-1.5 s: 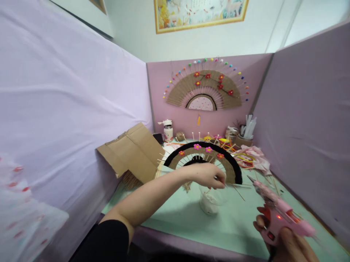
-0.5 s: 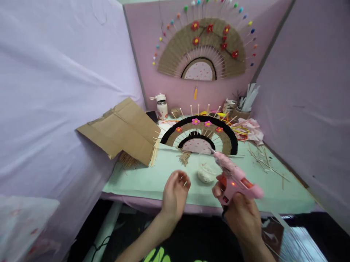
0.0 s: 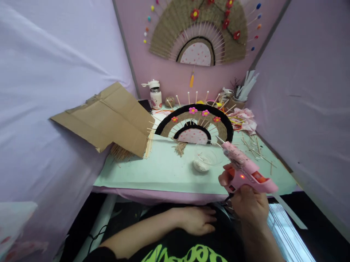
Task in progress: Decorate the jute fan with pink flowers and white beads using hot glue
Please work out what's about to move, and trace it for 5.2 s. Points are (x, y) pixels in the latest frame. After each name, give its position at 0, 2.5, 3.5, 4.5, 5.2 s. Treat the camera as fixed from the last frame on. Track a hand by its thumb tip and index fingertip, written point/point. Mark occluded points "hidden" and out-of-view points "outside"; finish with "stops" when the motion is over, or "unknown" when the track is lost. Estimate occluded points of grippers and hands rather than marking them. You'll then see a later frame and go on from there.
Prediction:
pink hot glue gun: (244, 171) (242, 171) (198, 166) (192, 171) (190, 171)
left hand: (216, 233)/(221, 224) (207, 222)/(209, 228) (167, 137)/(164, 134) (167, 143)/(168, 135) (167, 144)/(169, 134)
right hand: (239, 180)/(226, 168) (239, 177)/(226, 169) (198, 173)/(188, 165) (194, 175)/(184, 175) (189, 176)/(186, 182)

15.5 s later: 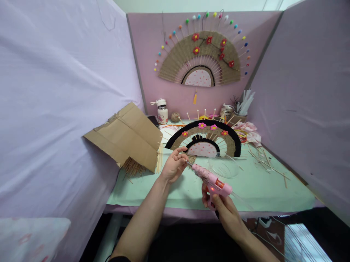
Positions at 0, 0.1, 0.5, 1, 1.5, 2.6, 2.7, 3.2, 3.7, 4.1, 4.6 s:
pink hot glue gun: (213, 183) (214, 183) (222, 181) (298, 171) (277, 171) (269, 172) (268, 172) stops
small white bead: (185, 159) (185, 159) (186, 158) (163, 136) (160, 130) (162, 130) stops
left hand: (187, 158)/(186, 150) (187, 159)/(186, 150) (188, 158)/(187, 150) (167, 136)/(160, 131) (161, 128)/(155, 125) (163, 129)/(157, 125) (163, 129)/(157, 125) (163, 129)/(157, 126) (163, 129)/(157, 126) (163, 129)/(157, 126) (158, 129)/(152, 126)
right hand: (212, 191)/(203, 192) (212, 191)/(203, 192) (221, 188)/(208, 183) (297, 171)/(274, 169) (270, 175)/(259, 171) (269, 178)/(251, 174) (270, 178)/(249, 174) (268, 178)/(248, 173) (264, 177)/(247, 172) stops

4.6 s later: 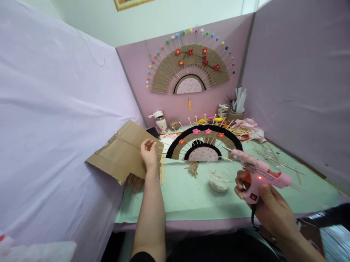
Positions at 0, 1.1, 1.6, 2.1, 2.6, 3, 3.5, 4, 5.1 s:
pink hot glue gun: (260, 173) (304, 168) (294, 167) (283, 166) (268, 162) (255, 152) (249, 134) (254, 126) (251, 126)
small white bead: hidden hidden hidden hidden hidden (205, 146) (197, 147) stops
left hand: (155, 142)/(150, 140) (221, 170)/(224, 174) unknown
right hand: (259, 180)/(243, 176) (306, 179)/(275, 168) (302, 176)/(268, 167) (289, 175)/(259, 167) (271, 167)/(247, 162) (258, 157)/(239, 157) (251, 137)/(240, 139) (253, 126)/(244, 132) (250, 127)/(242, 131)

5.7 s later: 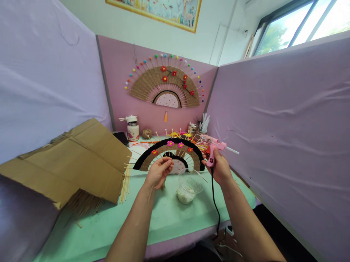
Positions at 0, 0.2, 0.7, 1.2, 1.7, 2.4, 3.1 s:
pink hot glue gun: (214, 146) (214, 146) (214, 147) (226, 148) (239, 169) (236, 175) (236, 176)
small white bead: (172, 160) (172, 160) (173, 161) (189, 145) (199, 130) stops
left hand: (173, 161)/(171, 160) (173, 161)/(171, 160) (173, 161)/(171, 160) (191, 144)/(188, 145) (196, 129)/(198, 132) stops
right hand: (214, 146)/(208, 149) (214, 146)/(208, 149) (214, 147)/(208, 150) (229, 150)/(219, 152) (241, 172)/(229, 171) (239, 178)/(228, 177) (239, 178)/(227, 178)

